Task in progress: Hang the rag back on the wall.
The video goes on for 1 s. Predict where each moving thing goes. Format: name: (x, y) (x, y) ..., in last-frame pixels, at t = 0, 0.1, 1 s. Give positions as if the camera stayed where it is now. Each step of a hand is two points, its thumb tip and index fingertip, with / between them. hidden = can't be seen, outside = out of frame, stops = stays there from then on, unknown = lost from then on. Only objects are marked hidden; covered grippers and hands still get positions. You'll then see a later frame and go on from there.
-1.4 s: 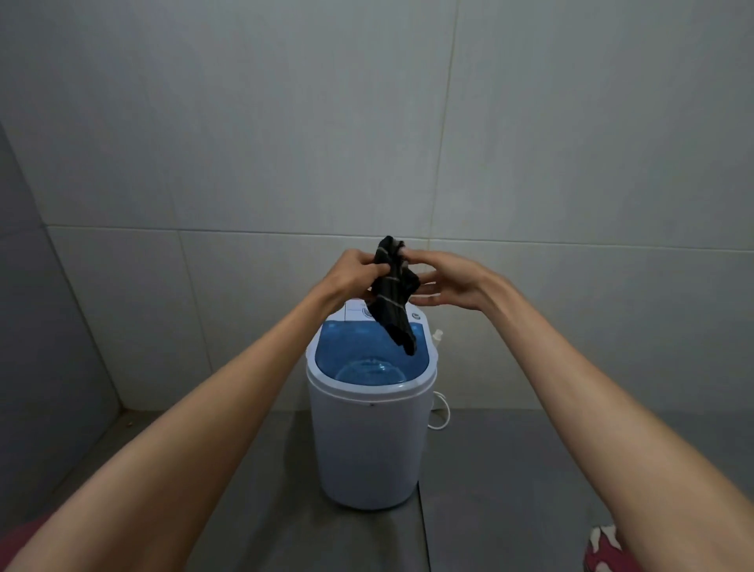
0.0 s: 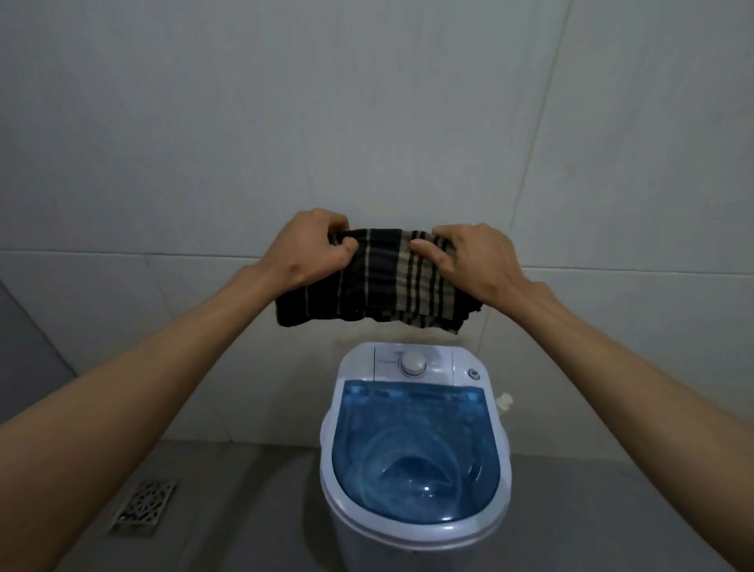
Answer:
black and beige striped rag: (379, 277) (368, 225) outside
left hand: (349, 238)/(344, 247) (335, 181)/(334, 193) unknown
right hand: (415, 238)/(448, 260) (409, 180)/(448, 207) outside

